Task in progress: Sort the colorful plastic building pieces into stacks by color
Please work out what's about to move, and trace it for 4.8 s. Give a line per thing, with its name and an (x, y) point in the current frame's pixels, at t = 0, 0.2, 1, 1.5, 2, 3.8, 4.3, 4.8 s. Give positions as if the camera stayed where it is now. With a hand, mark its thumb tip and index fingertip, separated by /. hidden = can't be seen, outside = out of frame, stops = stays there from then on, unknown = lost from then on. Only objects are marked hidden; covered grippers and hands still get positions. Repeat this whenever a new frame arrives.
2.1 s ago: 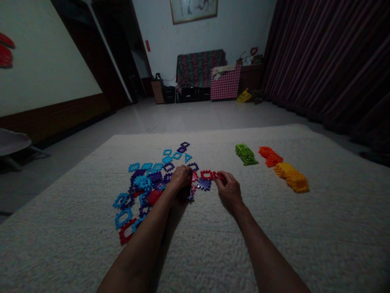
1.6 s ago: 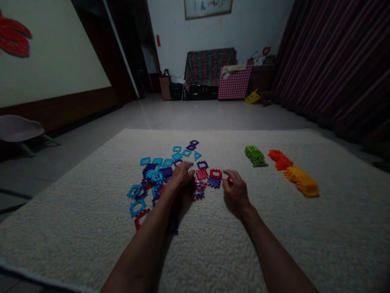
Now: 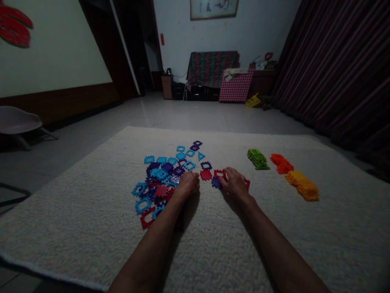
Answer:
red square frame piece: (219, 174) (216, 174) (219, 162) (240, 179) hidden hidden hidden hidden
solid red square piece: (206, 175) (206, 175) (219, 161) (241, 178) hidden hidden hidden hidden
red toothed piece: (197, 178) (195, 179) (195, 179) (197, 165) (233, 178) hidden hidden hidden
left hand: (196, 181)/(197, 180) (191, 177)/(194, 174) (195, 182)/(193, 177) (195, 166)/(197, 161) (227, 172)/(227, 167) (161, 182)/(157, 184) (165, 179)/(161, 176) (177, 184)/(175, 179)
right hand: (222, 178)/(222, 174) (206, 175)/(214, 172) (218, 166)/(216, 161) (242, 180)/(248, 170) (245, 187)/(247, 171) (186, 193)/(185, 188) (188, 192)/(183, 182) (186, 197)/(182, 185)

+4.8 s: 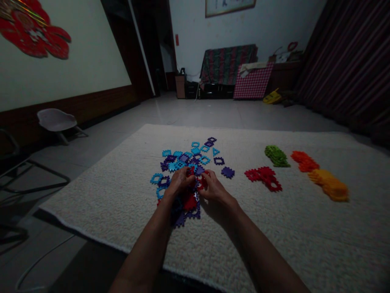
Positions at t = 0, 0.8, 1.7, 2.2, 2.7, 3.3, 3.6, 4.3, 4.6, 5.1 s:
bunch of red pieces: (200, 182) (209, 176) (223, 170) (243, 173) (265, 176) stops
small stack of red pieces: hidden hidden hidden hidden (192, 189) (200, 181) (197, 192) (202, 179) (207, 183) (211, 187)
left hand: (193, 176)/(191, 171) (196, 173)/(196, 165) (221, 178)/(221, 168) (205, 176)/(207, 172) (181, 182)/(184, 179) (183, 178)/(186, 169) (183, 176)/(187, 168) (194, 174)/(198, 167) (200, 178)/(207, 174) (166, 199)/(171, 189)
right hand: (202, 189)/(198, 178) (213, 178)/(208, 178) unknown

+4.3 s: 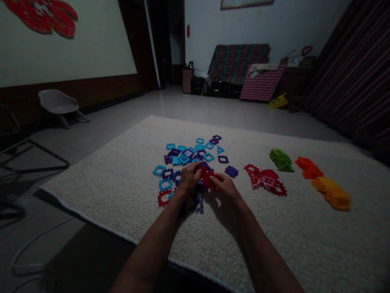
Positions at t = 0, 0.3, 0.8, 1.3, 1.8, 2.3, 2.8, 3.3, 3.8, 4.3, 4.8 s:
bunch of red pieces: (268, 179) (268, 179) (268, 179) (268, 179) (268, 179) (268, 179) (268, 179) (268, 179) (268, 179) (267, 179) (259, 182)
small stack of red pieces: (207, 175) (211, 180) (215, 185) (215, 185) (219, 182) (256, 188) hidden hidden hidden (270, 196) (270, 196)
red square frame piece: (165, 198) (165, 198) (166, 195) (167, 192) (217, 184) (256, 189) (274, 211) stops
left hand: (199, 170)/(203, 163) (204, 174)/(211, 171) (168, 192)/(173, 182) (165, 196)/(170, 190) (214, 186)/(215, 172) (241, 180)/(244, 172) unknown
right hand: (208, 178)/(209, 179) (212, 176)/(211, 177) (216, 179)/(216, 179) (216, 180)/(216, 179) (222, 177)/(218, 178) (254, 185)/(251, 178) (247, 182)/(243, 176) (248, 198)/(242, 188) (251, 199)/(244, 194) (273, 177)/(274, 170) (268, 180)/(262, 176)

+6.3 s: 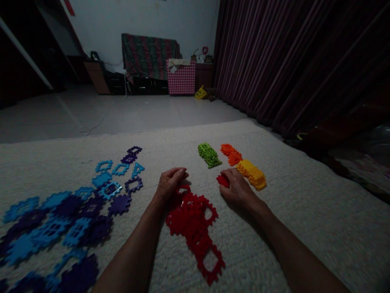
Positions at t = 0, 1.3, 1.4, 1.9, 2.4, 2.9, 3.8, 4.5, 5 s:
red square frame piece: hidden (202, 184) (205, 186) (208, 188) (224, 176) (223, 178) (223, 176) (223, 176) hidden
red square frame piece: (183, 190) (183, 190) (183, 190) (183, 190) (183, 190) (183, 190) (181, 193) (205, 188) (228, 171)
left hand: (186, 170)/(186, 171) (179, 165)/(179, 168) (179, 165)/(179, 168) (180, 165)/(179, 168) (180, 166)/(180, 169) (179, 166)/(179, 168) (174, 163)/(174, 164) stops
right hand: (223, 184)/(220, 175) (204, 182)/(203, 186) (207, 182)/(205, 185) (208, 192)/(205, 186) (221, 176)/(225, 176) (222, 181)/(224, 172) (183, 199)/(178, 189) (205, 189)/(206, 178) (222, 173)/(225, 163)

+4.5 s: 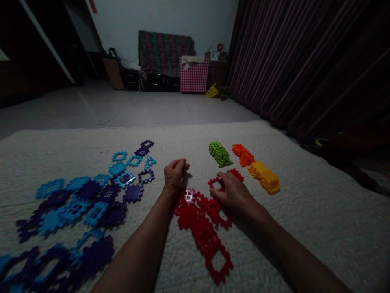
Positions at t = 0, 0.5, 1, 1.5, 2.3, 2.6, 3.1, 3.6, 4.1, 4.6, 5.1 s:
red square frame piece: (216, 186) (240, 171) (236, 174) (233, 173) (235, 173) (235, 173) (235, 173) hidden hidden hidden hidden
red square frame piece: (224, 216) (224, 216) (224, 216) (224, 216) (219, 215) (225, 198) (231, 187) (232, 180) (234, 174) stops
left hand: (186, 160)/(186, 161) (187, 160)/(186, 161) (188, 160)/(187, 162) (187, 159)/(185, 161) (186, 159)/(186, 161) (186, 160)/(186, 161) (187, 160)/(186, 161) (188, 160)/(187, 161) (187, 160)/(186, 162) (182, 159)/(181, 158) (176, 158)/(176, 156)
right hand: (215, 188)/(216, 176) (233, 173)/(237, 163) (230, 177)/(236, 165) (230, 177)/(233, 167) (219, 226)/(215, 218) (226, 194)/(226, 200) (233, 195)/(222, 180) unknown

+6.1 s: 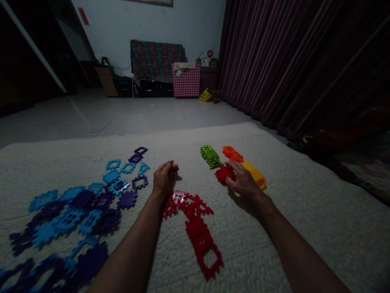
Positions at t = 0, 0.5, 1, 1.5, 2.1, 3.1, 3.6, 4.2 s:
solid red square piece: (225, 173) (222, 174) (220, 173) (220, 177) (220, 182) (215, 176) stops
left hand: (172, 163)/(171, 162) (172, 164)/(172, 162) (172, 164)/(172, 162) (169, 175)/(170, 172) (178, 192)/(183, 187) (172, 177)/(176, 173) stops
right hand: (227, 177)/(223, 164) (219, 179)/(222, 162) (216, 176)/(219, 163) (214, 186)/(212, 175) (218, 198)/(219, 185) (212, 179)/(213, 169) (216, 179)/(214, 170) (214, 184)/(215, 171)

